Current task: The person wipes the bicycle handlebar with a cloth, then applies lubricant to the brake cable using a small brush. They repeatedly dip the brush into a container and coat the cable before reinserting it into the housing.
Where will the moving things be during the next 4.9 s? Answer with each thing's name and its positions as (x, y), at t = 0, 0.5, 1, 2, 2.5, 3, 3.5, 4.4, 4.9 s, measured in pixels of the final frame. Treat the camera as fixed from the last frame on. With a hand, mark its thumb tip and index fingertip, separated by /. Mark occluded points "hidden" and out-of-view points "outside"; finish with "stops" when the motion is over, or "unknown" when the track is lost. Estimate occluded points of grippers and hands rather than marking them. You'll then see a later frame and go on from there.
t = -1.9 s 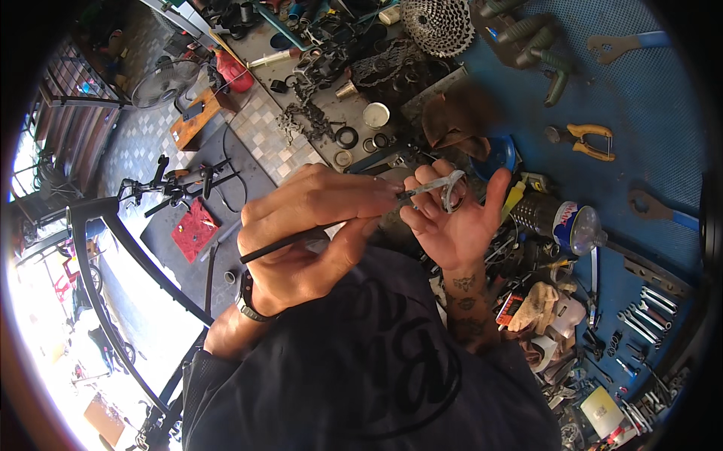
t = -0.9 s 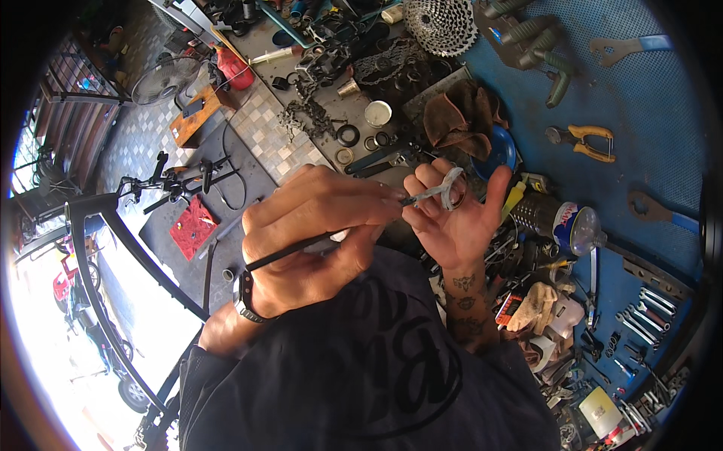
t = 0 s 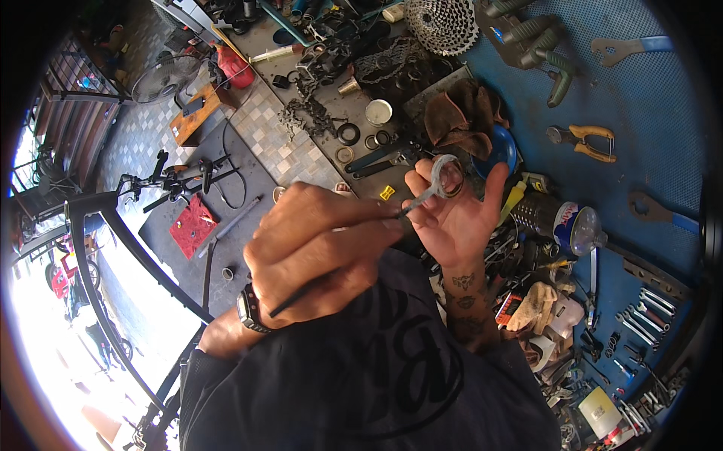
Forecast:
thin black-handled brush: (352, 248) (348, 236) (354, 214) (365, 169) (371, 222) (376, 231) (370, 229) (359, 221) (355, 226)
greased metal bearing ring: (447, 177) (443, 196) (469, 179) (446, 154) (443, 153) (435, 159) (432, 163) (435, 180) (433, 181)
left hand: (374, 243)/(390, 228) (364, 225)/(381, 211) (332, 148)/(338, 136) (382, 170)/(402, 151) (382, 215)/(406, 204) (384, 221)/(415, 202) (386, 213)/(415, 193) (380, 208)/(406, 192) (379, 220)/(403, 202)
right hand: (507, 163)/(451, 179) (509, 171)/(436, 168) (534, 185)/(472, 175) (434, 213)/(447, 162) (442, 213)/(443, 163) (441, 219)/(438, 169) (447, 220)/(433, 167) (521, 206)/(438, 179) (521, 201)/(439, 176)

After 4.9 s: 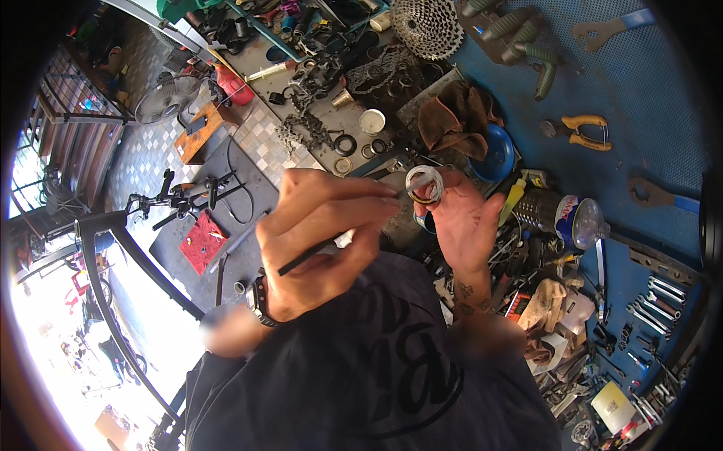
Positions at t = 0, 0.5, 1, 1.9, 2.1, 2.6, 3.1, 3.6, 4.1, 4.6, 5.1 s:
thin black-handled brush: (345, 233) (330, 209) (350, 240) (348, 237) (350, 231) (355, 215) (360, 200) (336, 197) (348, 204) (344, 206) (355, 221)
greased metal bearing ring: (424, 185) (426, 187) (421, 171) (419, 163) (439, 159) (457, 163) (448, 152) (437, 152) (433, 153) stops
left hand: (368, 226)/(387, 208) (356, 208)/(372, 193) (367, 230)/(385, 219) (352, 232)/(374, 223) (327, 164)/(334, 152) (365, 128)/(366, 123) (379, 200)/(386, 191) (350, 198)/(361, 186) (363, 206)/(375, 192) (351, 208)/(369, 196) (370, 219)/(386, 206)
right hand: (513, 198)/(429, 180) (516, 196)/(435, 180) (511, 196)/(426, 167) (513, 195)/(425, 164) (523, 195)/(443, 161) (529, 201)/(462, 165) (523, 183)/(459, 155) (517, 181)/(447, 153) (515, 192)/(442, 154) (516, 183)/(443, 152) (516, 182)/(444, 155)

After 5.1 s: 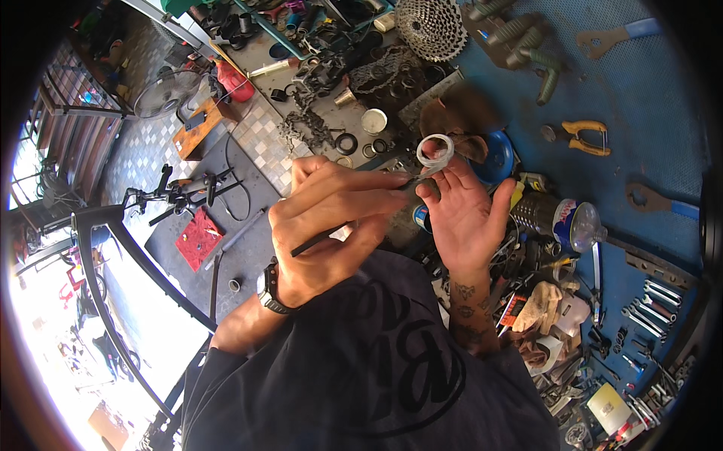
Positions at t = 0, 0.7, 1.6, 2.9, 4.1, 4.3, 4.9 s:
thin black-handled brush: (359, 219) (360, 216) (355, 211) (350, 218) (343, 203) (350, 213) (341, 204)
greased metal bearing ring: (435, 151) (439, 154) (443, 159) hidden (453, 174) (455, 172) (453, 161)
left hand: (374, 217)/(391, 204) (371, 222)/(390, 209) (370, 212)/(379, 196) (364, 217)/(379, 204) (362, 206)/(375, 194) (363, 216)/(383, 202) (359, 207)/(371, 192)
right hand: (517, 184)/(447, 155) (516, 185)/(454, 158) (525, 196)/(461, 160) unknown

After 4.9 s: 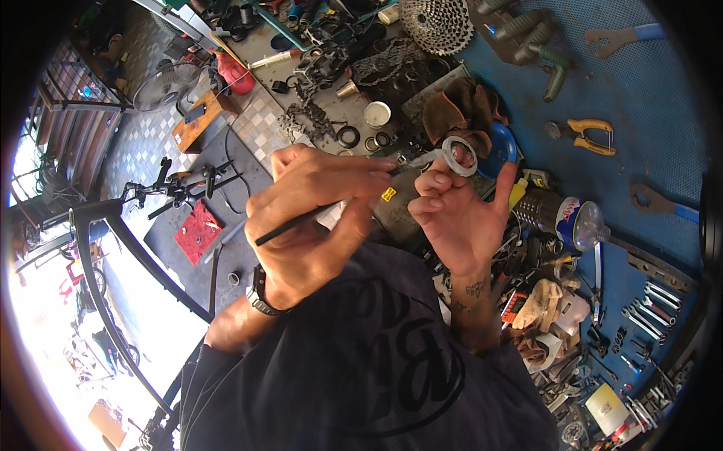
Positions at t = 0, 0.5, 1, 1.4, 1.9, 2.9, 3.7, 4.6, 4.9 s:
thin black-handled brush: (345, 198) (345, 200) (339, 188) (330, 176) (333, 216) (345, 242) (341, 253) (262, 256) (94, 307)
greased metal bearing ring: (459, 156) (457, 155) (456, 162) (427, 173) (418, 162) (412, 167) (410, 164) (357, 150) (227, 168)
left hand: (363, 201)/(376, 187) (360, 202)/(376, 190) (360, 193)/(369, 177) (350, 183)/(358, 164) (346, 209)/(366, 197) (353, 230)/(376, 217) (353, 240)/(372, 226) (267, 249)/(268, 241) (101, 298)/(87, 297)
right hand: (515, 166)/(455, 151) (515, 167)/(452, 151) (524, 173)/(462, 154) (532, 216)/(431, 172) (482, 222)/(423, 167) (408, 240)/(422, 172) (457, 216)/(418, 169) (449, 130)/(360, 150) (252, 134)/(232, 159)

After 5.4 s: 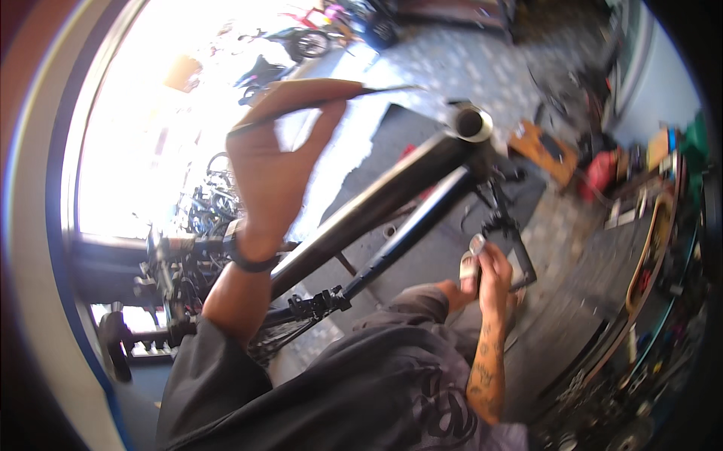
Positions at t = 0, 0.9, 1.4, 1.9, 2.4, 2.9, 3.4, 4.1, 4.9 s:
thin black-handled brush: (337, 99) (305, 90) (313, 93) (303, 97) (292, 101) (349, 84) hidden hidden (455, 313)
greased metal bearing ring: (478, 245) (463, 189) (462, 191) hidden hidden hidden hidden hidden hidden
left hand: (338, 105)/(348, 91) (309, 86)/(303, 78) (315, 86)/(310, 83) (306, 92)/(298, 87) (295, 98)/(286, 95) (357, 95)/(350, 79) (310, 53)/(317, 39) (354, 23)/(355, 20) (461, 327)/(501, 294)
right hand: (480, 252)/(477, 244) (466, 202)/(464, 192) (468, 203)/(464, 195) (465, 203)/(467, 191) (469, 196)/(469, 184) (457, 197)/(448, 186) (472, 189)/(468, 185) (476, 173)/(474, 157) outside

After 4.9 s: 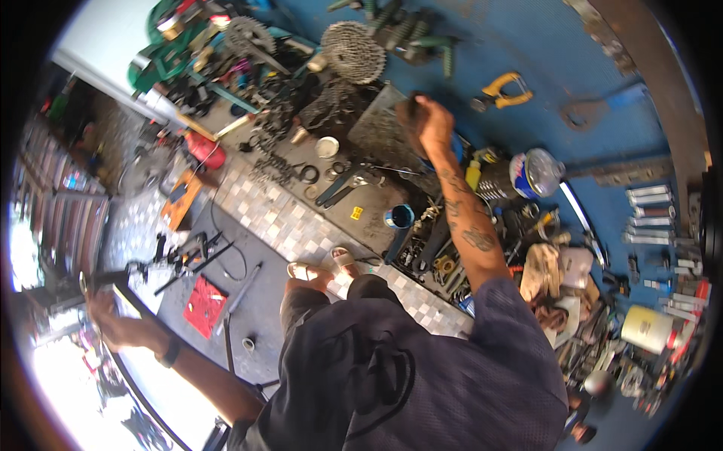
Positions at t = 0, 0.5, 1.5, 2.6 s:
thin black-handled brush: (93, 310) (192, 312) (158, 290) (166, 280)
small round grease container: (327, 147) (327, 147) (152, 244) hidden
brown rag: (415, 122) (377, 113) (147, 241) hidden
left hand: (94, 308)/(94, 290) (194, 294)/(192, 284) (167, 286)/(144, 279) (171, 282)/(164, 288)
right hand: (425, 108)/(417, 100) (370, 118)/(378, 95) (174, 252)/(131, 215) (65, 242)/(47, 223)

